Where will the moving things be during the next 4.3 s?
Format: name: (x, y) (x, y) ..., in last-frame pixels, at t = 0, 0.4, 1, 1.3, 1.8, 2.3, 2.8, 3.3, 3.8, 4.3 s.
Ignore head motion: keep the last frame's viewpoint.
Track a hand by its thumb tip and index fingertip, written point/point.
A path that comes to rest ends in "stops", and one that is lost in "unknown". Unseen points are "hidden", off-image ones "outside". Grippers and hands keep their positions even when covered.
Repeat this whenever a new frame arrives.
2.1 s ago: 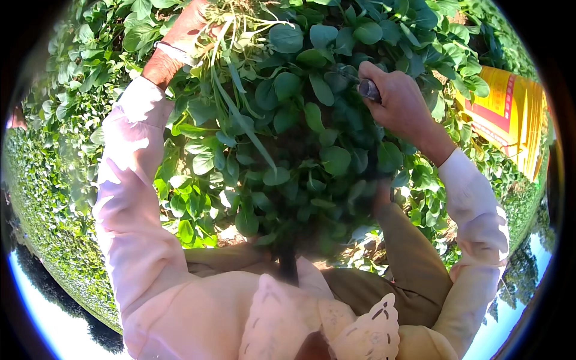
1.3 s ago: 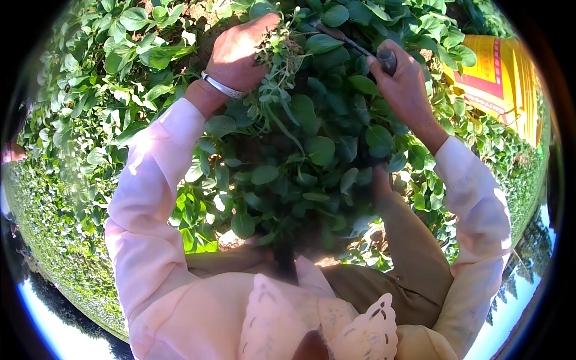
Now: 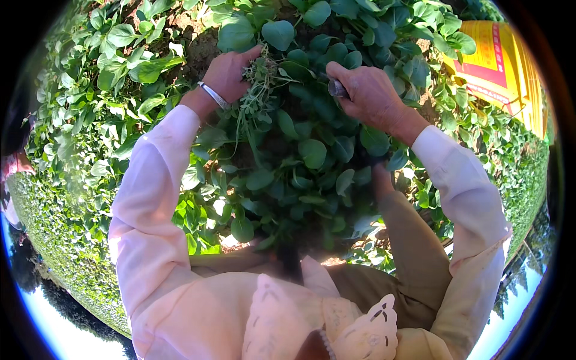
small metal weeding tool: (331, 85) (336, 84) (334, 77) (340, 91) (340, 82) (331, 59) (298, 76) (305, 74) (309, 70) (278, 55)
bunch of weeds with long grass blades: (256, 85) (254, 81) (264, 104) (273, 108) (272, 98) (233, 82) (209, 91) (222, 86) (235, 80) (225, 133)
left hand: (246, 77)/(260, 50) (252, 69)/(267, 48) (251, 94)/(275, 72) (262, 92)/(278, 70) (267, 91)/(274, 73) (226, 78)/(230, 62) (190, 95)/(197, 70) (236, 66)/(245, 58) (230, 72)/(234, 63) (216, 129)/(224, 109)
right hand: (340, 90)/(340, 79) (343, 93)/(348, 85) (339, 83)/(342, 79) (346, 100)/(352, 95) (340, 86)/(355, 90) (350, 71)/(369, 72) (319, 88)/(321, 76) (326, 84)/(328, 74) (326, 79)/(332, 73) (298, 61)/(311, 55)

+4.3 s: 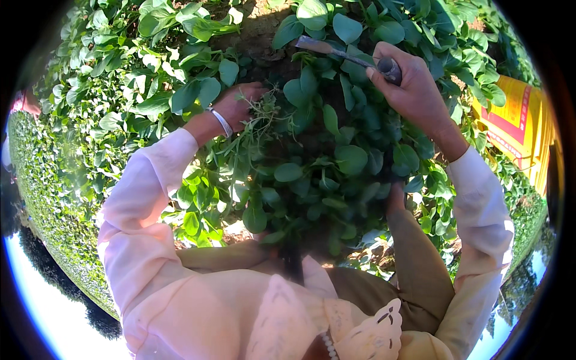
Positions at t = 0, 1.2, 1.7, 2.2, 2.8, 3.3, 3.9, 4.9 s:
small metal weeding tool: (355, 59) (351, 72) (371, 69) (370, 84) (355, 64) (279, 27) (254, 85) (254, 41)
bunch of weeds with long grass blades: (260, 117) (295, 97) (307, 126) (304, 94) (272, 72) (240, 115) (229, 74) (211, 93)
left hand: (252, 111)/(266, 92) (285, 93)/(293, 81) (305, 113)/(317, 108) (309, 75)/(321, 67) (271, 68)/(282, 41) (220, 119)/(230, 91) (216, 73)/(213, 56) (194, 84)/(201, 71)
right hand: (372, 72)/(385, 71) (378, 79)/(377, 69) (391, 82)/(394, 76) (384, 99)/(387, 89) (379, 71)/(387, 67) (294, 28)/(315, 24) (267, 89)/(270, 81) (277, 43)/(289, 39)

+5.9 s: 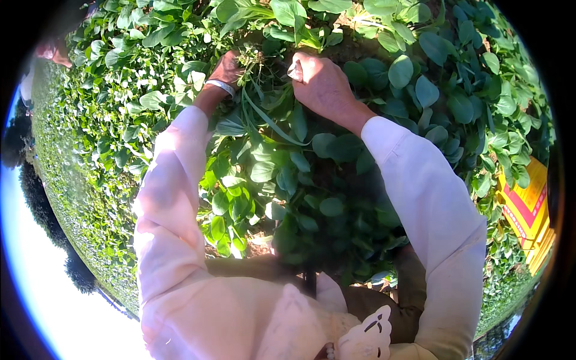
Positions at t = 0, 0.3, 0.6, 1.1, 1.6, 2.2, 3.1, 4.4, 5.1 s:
small metal weeding tool: (292, 74) (326, 68) (306, 58) (290, 48) (270, 41) (262, 24) (280, 47) (248, 40) (251, 25)
bunch of weeds with long grass blades: (253, 76) (262, 73) (268, 69) (253, 64) (248, 51) (244, 37) (228, 53) (223, 50) (224, 65)
left hand: (241, 71)/(240, 54) (250, 61)/(261, 43) (261, 65)/(264, 52) (237, 52)/(247, 34) (234, 45)/(234, 30) (235, 32)/(229, 32) (215, 51)/(208, 48) (214, 52)/(204, 30) (211, 64)/(207, 52)
right hand: (297, 76)/(299, 71) (342, 82)/(346, 76) (314, 63)/(322, 61) (298, 57)/(303, 53) (276, 47)/(278, 41) (266, 33)/(269, 28) (286, 56)/(289, 51) (253, 48)/(255, 42) (252, 31)/(255, 26)

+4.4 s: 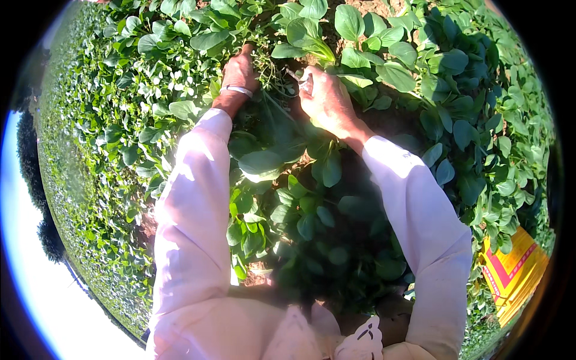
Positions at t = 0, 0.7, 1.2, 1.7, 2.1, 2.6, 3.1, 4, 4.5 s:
small metal weeding tool: (300, 80) (306, 64) (419, 172) (460, 230) (468, 236) (474, 212) (389, 164) (400, 233) (394, 252)
bunch of weeds with long grass blades: (265, 76) (261, 92) (314, 82) hidden hidden hidden hidden hidden hidden
left hand: (254, 74)/(250, 48) (247, 86)/(246, 72) (299, 64)/(310, 47) unknown
right hand: (303, 90)/(306, 84) (305, 71)/(309, 66) (428, 187)/(432, 185) (456, 238)/(459, 236) (461, 248)/(466, 243) (477, 224)/(483, 224) (408, 169)/(408, 160) (421, 236)/(423, 232) (408, 263)/(412, 259)

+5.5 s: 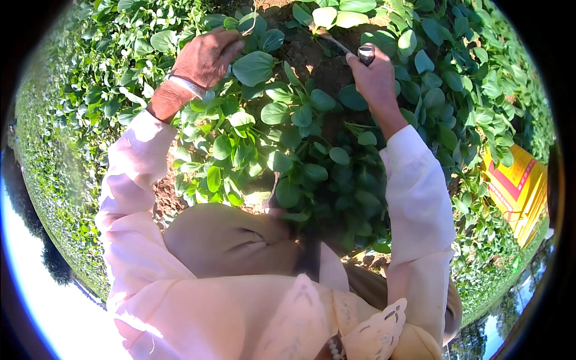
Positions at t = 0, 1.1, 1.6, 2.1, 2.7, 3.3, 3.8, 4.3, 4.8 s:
small metal weeding tool: (344, 48) (292, 63) (276, 58) (285, 64) (280, 75) (262, 71) (256, 73) (248, 69) (236, 68)
small bunch of thin-stemmed weeds: (247, 30) (229, 25) (241, 36) (221, 25) (240, 88) (230, 87) (230, 84) (228, 80) (216, 66)
left hand: (237, 47)/(235, 40) (231, 34)/(229, 31) (237, 41)/(236, 38) (219, 29)/(221, 27) (237, 95)/(235, 89) (225, 94)/(222, 89) (232, 96)/(231, 88) (234, 94)/(231, 88) (227, 94)/(228, 82)
right hand: (351, 57)/(357, 60) (297, 74)/(305, 71) (286, 69)/(290, 62) (289, 70)/(300, 70) (290, 89)/(297, 85) (272, 79)/(282, 76) (269, 87)/(272, 79) (256, 77)/(262, 72) (241, 74)/(245, 70)

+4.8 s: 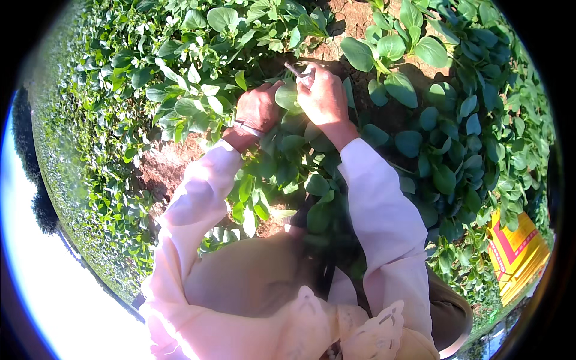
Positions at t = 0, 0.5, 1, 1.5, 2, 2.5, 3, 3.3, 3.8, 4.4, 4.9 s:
small metal weeding tool: (298, 74) (306, 93) (313, 103) (309, 103) (310, 91) (294, 96) (295, 103) (294, 90) (266, 95) (274, 98) (272, 99)
small bunch of thin-stemmed weeds: (276, 65) (269, 43) (260, 18) (268, 55) (275, 85) (253, 73) (249, 78) (210, 89) (248, 73) (213, 69) (197, 91)
left hand: (278, 98)/(283, 85) (262, 56)/(264, 54) (257, 34)/(252, 26) (271, 55)/(263, 49) (259, 89)/(268, 75) (253, 86)/(246, 79) (244, 81)/(241, 75) (217, 99)/(216, 93) (239, 84)/(235, 79) (218, 76)/(211, 75) (205, 96)/(202, 88)
right hand: (302, 82)/(307, 80) (312, 110)/(320, 103) (318, 115)/(323, 110) (314, 120)/(320, 110) (319, 108)/(327, 103) (304, 107)/(309, 102) (299, 109)/(303, 104) (306, 106)/(309, 99) (269, 98)/(276, 93) (275, 103)/(280, 98) (270, 102)/(276, 98)

